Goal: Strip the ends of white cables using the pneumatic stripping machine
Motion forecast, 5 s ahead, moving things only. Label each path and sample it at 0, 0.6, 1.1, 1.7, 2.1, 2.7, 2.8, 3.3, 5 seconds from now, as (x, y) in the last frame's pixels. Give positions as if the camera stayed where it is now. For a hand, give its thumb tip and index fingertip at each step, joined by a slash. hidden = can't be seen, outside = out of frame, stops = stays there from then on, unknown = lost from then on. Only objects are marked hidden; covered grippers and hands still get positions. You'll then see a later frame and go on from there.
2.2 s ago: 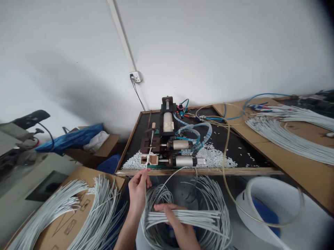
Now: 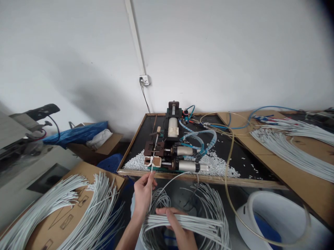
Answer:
bundle of white cables: (176, 222) (176, 223) (181, 221) (181, 220) (183, 219) (181, 222) (182, 219) (174, 221) (177, 224)
single white cable: (151, 173) (150, 176) (162, 188) (171, 192) hidden hidden hidden hidden hidden
single white cable: hidden hidden hidden hidden hidden (181, 207) (175, 195) (155, 177) hidden
left hand: (155, 173)/(157, 178) (155, 177)/(158, 173) (169, 189)/(171, 178) (169, 195)/(173, 190) (169, 189)/(171, 186) (179, 205)/(181, 213) (173, 195)/(175, 203) (156, 176)/(157, 180) (170, 193)/(176, 185)
right hand: (167, 207)/(159, 212) (168, 207)/(159, 213) (171, 207)/(160, 210) (168, 205)/(159, 207) (171, 204)/(162, 207) (163, 213)/(160, 211) (165, 210)/(162, 207) (166, 209)/(158, 208) (162, 214)/(161, 214)

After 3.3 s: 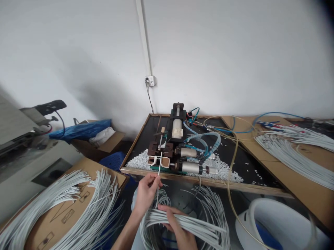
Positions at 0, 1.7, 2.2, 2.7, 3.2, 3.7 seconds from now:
bundle of white cables: (177, 221) (180, 224) (182, 222) (184, 221) (180, 221) (180, 220)
single white cable: hidden hidden hidden (177, 192) (159, 172) (154, 174)
left hand: (160, 176)/(160, 180) (174, 193)/(179, 185) (189, 222)/(194, 223) (178, 194)/(181, 204) (159, 172)/(161, 178) (154, 174)/(157, 180)

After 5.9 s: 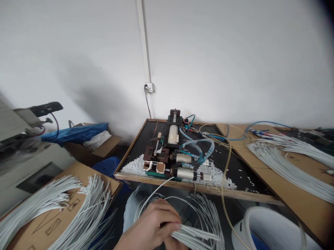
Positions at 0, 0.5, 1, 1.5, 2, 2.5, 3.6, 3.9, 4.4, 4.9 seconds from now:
bundle of white cables: hidden (179, 231) (172, 228) (172, 227) (173, 227) hidden (174, 226) stops
single white cable: hidden (175, 218) (153, 175) (147, 173) (151, 174) (150, 174) (150, 173) (150, 173) (147, 175) hidden
left hand: (181, 226)/(185, 231) (175, 217)/(177, 221) (153, 178)/(155, 184) (148, 175)/(150, 177) (153, 175)/(155, 177) (152, 175)/(154, 177) (152, 174)/(154, 177) (152, 174)/(154, 177) (150, 178)/(153, 182) (178, 223)/(184, 228)

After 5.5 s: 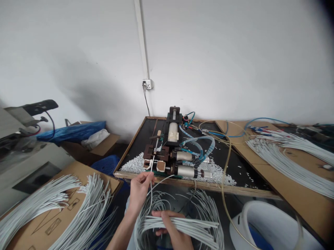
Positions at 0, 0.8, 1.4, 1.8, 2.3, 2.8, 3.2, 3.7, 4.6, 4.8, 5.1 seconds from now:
single white cable: hidden hidden hidden hidden hidden (154, 180) (150, 172) (148, 172) (149, 173) (149, 172) (149, 169)
left hand: (154, 173)/(155, 177) (155, 173)/(156, 178) (154, 172)/(155, 177) (160, 178)/(163, 177) (183, 222)/(186, 227) (153, 178)/(158, 181) (149, 174)/(152, 178) (149, 175)/(150, 179) (151, 174)/(151, 184) (150, 173)/(151, 179) (149, 171)/(151, 177)

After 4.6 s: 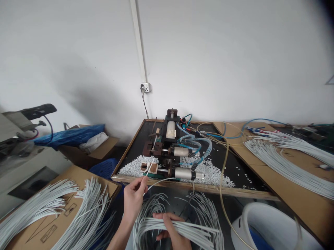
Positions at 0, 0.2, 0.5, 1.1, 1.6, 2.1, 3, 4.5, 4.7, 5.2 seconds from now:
bundle of white cables: (173, 226) (173, 226) (173, 225) (173, 226) (173, 225) (173, 225) (173, 228) (176, 232) (174, 231) (170, 229)
single white cable: hidden hidden hidden hidden hidden hidden hidden (173, 216) (164, 215) (154, 188)
left hand: (147, 177)/(148, 187) (147, 176)/(148, 182) (146, 174)/(148, 180) (147, 174)/(149, 181) (148, 175)/(150, 181) (148, 174)/(151, 182) (147, 177)/(149, 186) (170, 213)/(172, 219) (166, 208)/(171, 209) (153, 188)/(154, 195)
right hand: (164, 211)/(155, 216) (164, 212)/(155, 217) (164, 211)/(155, 216) (164, 212)/(154, 217) (164, 211)/(155, 217) (164, 212)/(155, 217) (163, 212)/(154, 218) (155, 219)/(151, 236) unknown

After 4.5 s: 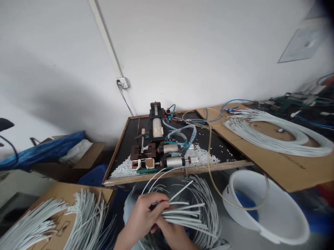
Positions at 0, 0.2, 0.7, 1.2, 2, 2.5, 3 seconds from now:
bundle of white cables: (175, 215) (173, 215) (169, 215) stops
single white cable: (170, 203) (161, 204) (148, 183) (138, 172) stops
left hand: (167, 200)/(169, 206) (163, 197)/(167, 197) (146, 183)/(149, 189) (139, 174)/(141, 178) (143, 173)/(145, 175) stops

